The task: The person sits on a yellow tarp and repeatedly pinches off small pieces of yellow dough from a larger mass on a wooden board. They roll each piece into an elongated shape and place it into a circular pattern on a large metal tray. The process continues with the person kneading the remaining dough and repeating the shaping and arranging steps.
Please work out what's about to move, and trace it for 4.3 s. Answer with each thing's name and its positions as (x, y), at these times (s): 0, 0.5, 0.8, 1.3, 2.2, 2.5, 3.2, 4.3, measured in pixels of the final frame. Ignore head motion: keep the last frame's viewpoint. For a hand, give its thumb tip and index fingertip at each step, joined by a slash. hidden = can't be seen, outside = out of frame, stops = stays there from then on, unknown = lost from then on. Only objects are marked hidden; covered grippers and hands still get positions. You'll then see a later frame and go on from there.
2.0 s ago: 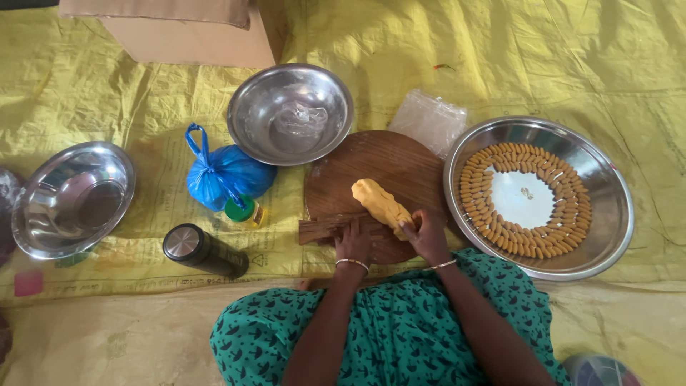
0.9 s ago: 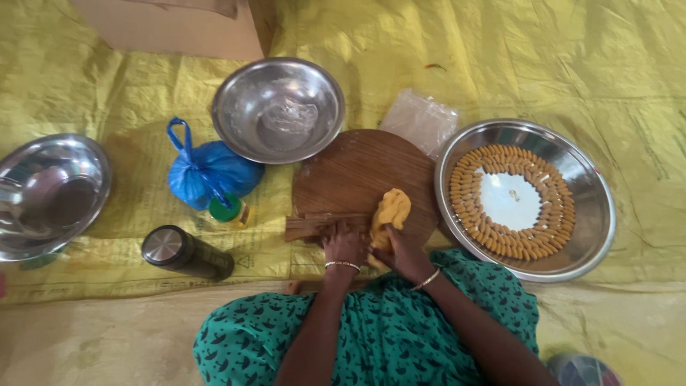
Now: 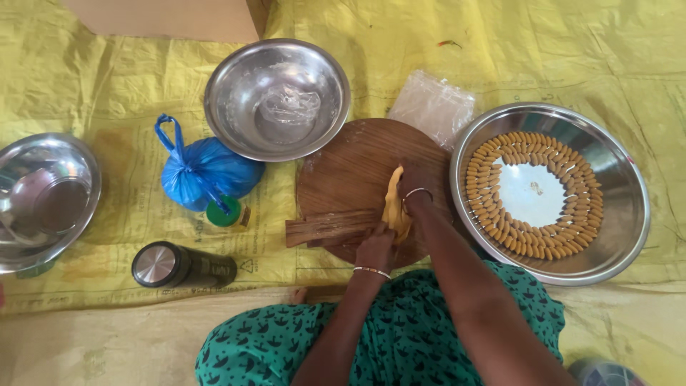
large yellow dough mass: (396, 208) (389, 206) (382, 199) (390, 211) (390, 213) (386, 208) (393, 199) (379, 191)
left hand: (397, 249)/(395, 237) (393, 242)/(393, 232) (393, 239)/(391, 233) (386, 236)/(388, 230) (385, 243)/(377, 226) (381, 236)/(377, 220) (364, 213)/(357, 199) (370, 192)/(371, 172)
right hand: (401, 175)/(399, 155) (390, 218)/(389, 185) (381, 189)/(379, 170) (393, 229)/(393, 192) (393, 235)/(392, 200) (391, 222)/(390, 190) (397, 227)/(389, 215) (382, 190)/(384, 167)

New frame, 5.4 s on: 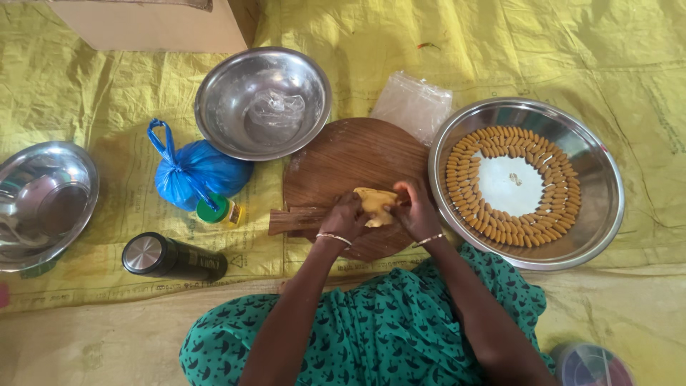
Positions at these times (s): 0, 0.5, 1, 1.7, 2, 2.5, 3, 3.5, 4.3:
large yellow dough mass: (376, 205) (380, 207) (384, 192) (378, 180) (392, 200) (388, 212) (382, 199) (387, 182) (381, 198)
left hand: (371, 214)/(363, 204) (373, 215)/(382, 183) (379, 179)/(374, 171) (367, 178)/(362, 161) (385, 204)/(379, 188) (384, 227)/(383, 195) (381, 199)/(376, 182) (381, 203)/(380, 176) (371, 196)/(376, 178)
right hand: (381, 209)/(392, 190) (379, 215)/(387, 190) (391, 182)/(389, 177) (388, 185)/(390, 163) (397, 198)/(403, 192) (390, 227)/(388, 194) (388, 195)/(385, 179) (394, 203)/(393, 177) (389, 201)/(380, 179)

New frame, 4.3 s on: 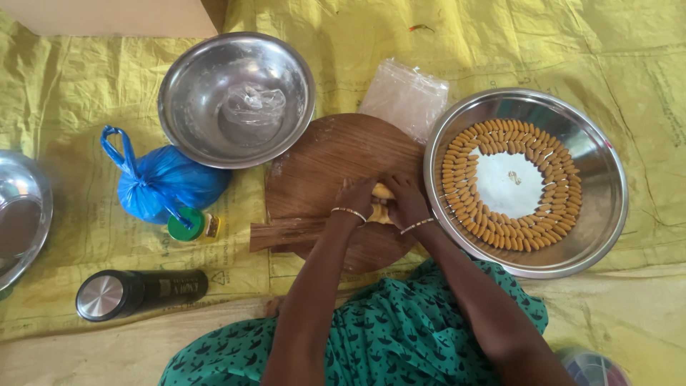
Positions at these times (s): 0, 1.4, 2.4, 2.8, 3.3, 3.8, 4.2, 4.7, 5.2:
large yellow dough mass: (381, 200) (384, 219) (377, 203) (378, 190) (379, 226) (379, 218) (378, 213) (342, 205) (333, 198)
left hand: (369, 199)/(375, 178) (381, 224)/(375, 199) (372, 212)/(371, 186) (369, 182)/(374, 165) (374, 233)/(370, 202) (371, 215)/(374, 197) (367, 209)/(369, 191) (338, 214)/(343, 189) (359, 209)/(366, 187)
right hand: (390, 205)/(379, 181) (381, 224)/(380, 198) (379, 215)/(378, 188) (382, 188)/(381, 169) (384, 229)/(385, 213) (384, 224)/(379, 201) (381, 214)/(379, 195) (373, 208)/(374, 189) (367, 199)/(373, 193)

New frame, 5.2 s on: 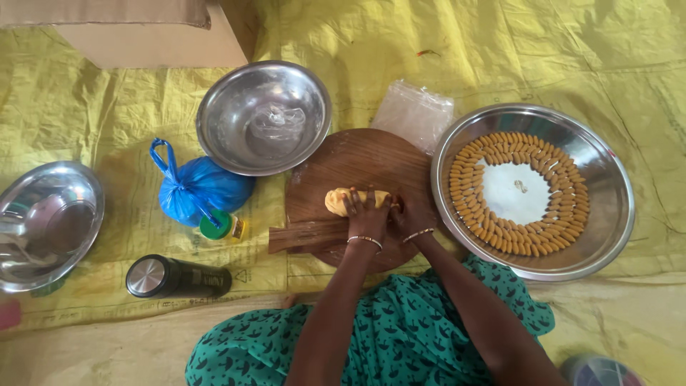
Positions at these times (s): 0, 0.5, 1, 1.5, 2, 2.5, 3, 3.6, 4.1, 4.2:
left hand: (381, 215)/(387, 194) (376, 231)/(390, 197) (381, 223)/(393, 197) (391, 220)/(391, 210) (418, 211)/(399, 185) (427, 237)/(422, 208) (445, 226)/(430, 189) (416, 212)/(406, 186) (432, 230)/(420, 196) (435, 229)/(423, 194)
right hand: (390, 203)/(395, 198) (399, 220)/(396, 209) (405, 213)/(404, 208) (399, 221)/(394, 218) (428, 212)/(394, 205) (439, 204)/(399, 196) (429, 204)/(402, 185) (426, 211)/(388, 204) (442, 198)/(406, 187) (434, 197)/(400, 183)

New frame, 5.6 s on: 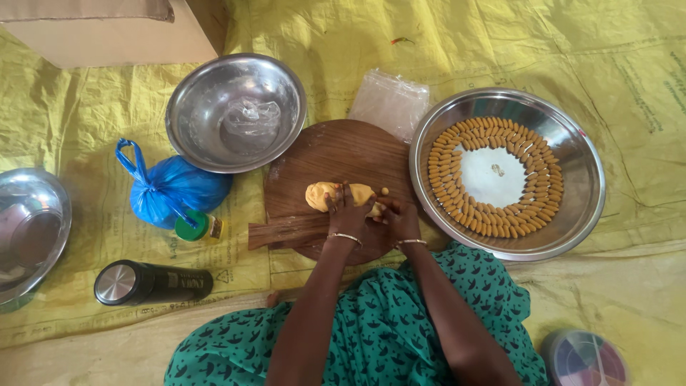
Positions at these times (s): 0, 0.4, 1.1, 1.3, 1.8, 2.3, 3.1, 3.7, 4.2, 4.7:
small yellow dough ball: (377, 210) (378, 211) (378, 211) (377, 211) (381, 209) (381, 196) hidden hidden hidden (390, 196)
left hand: (362, 221)/(373, 193) (368, 217)/(375, 193) (372, 219)/(374, 204) (373, 209)/(370, 203) (353, 197)/(350, 190) (352, 203)/(352, 188) (416, 207)/(402, 177) (404, 195)/(391, 163) (405, 209)/(395, 178) (358, 198)/(346, 180)
right hand: (378, 205)/(375, 197) (378, 211)/(376, 203) (386, 210)/(377, 208) (387, 206)/(377, 210) (383, 207)/(376, 205) (381, 196)/(375, 193) (428, 185)/(398, 166) (417, 186)/(378, 179) (409, 187)/(374, 177) (388, 197)/(389, 198)

